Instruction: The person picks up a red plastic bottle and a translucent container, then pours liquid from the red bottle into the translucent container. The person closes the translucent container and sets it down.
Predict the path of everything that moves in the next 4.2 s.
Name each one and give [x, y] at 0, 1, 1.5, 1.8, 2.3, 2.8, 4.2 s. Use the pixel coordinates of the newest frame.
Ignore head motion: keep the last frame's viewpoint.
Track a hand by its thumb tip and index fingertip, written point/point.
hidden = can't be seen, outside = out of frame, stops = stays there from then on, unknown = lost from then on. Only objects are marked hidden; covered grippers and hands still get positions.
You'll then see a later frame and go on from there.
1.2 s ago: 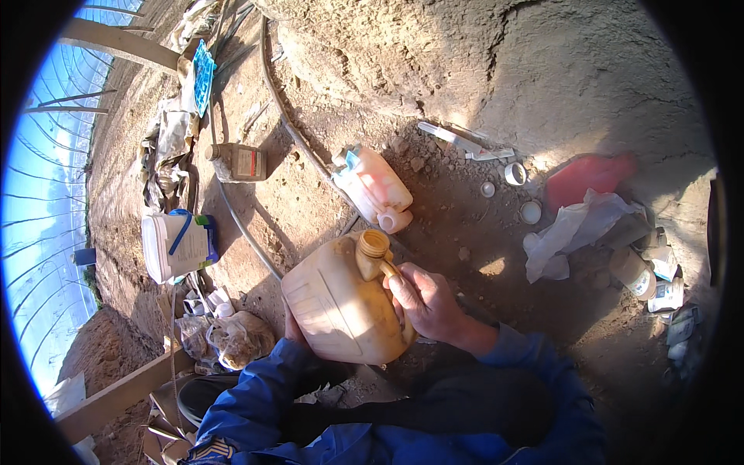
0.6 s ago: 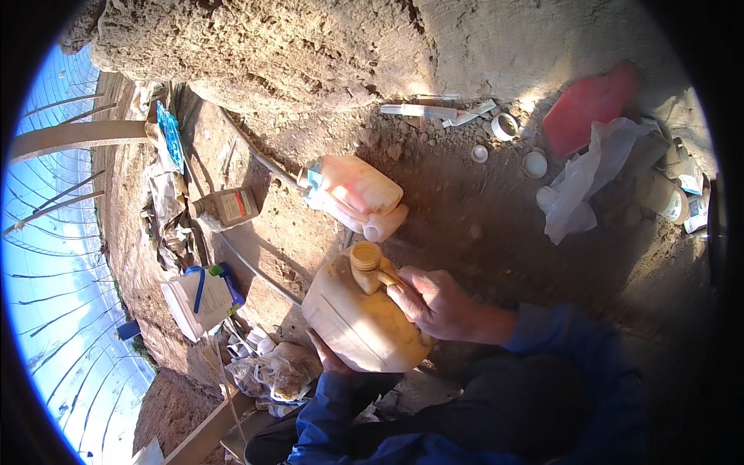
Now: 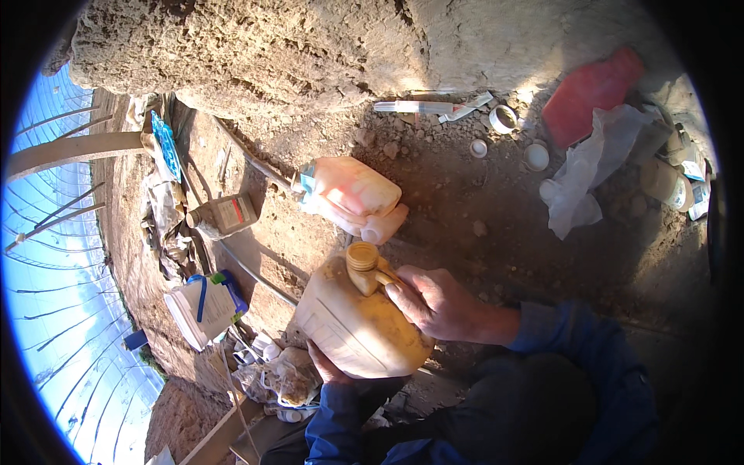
left hand: [306, 337]/[326, 311] [295, 346]/[323, 313] [294, 346]/[320, 318] [296, 346]/[321, 317] [296, 345]/[317, 317] [293, 346]/[317, 318] [285, 347]/[308, 321]

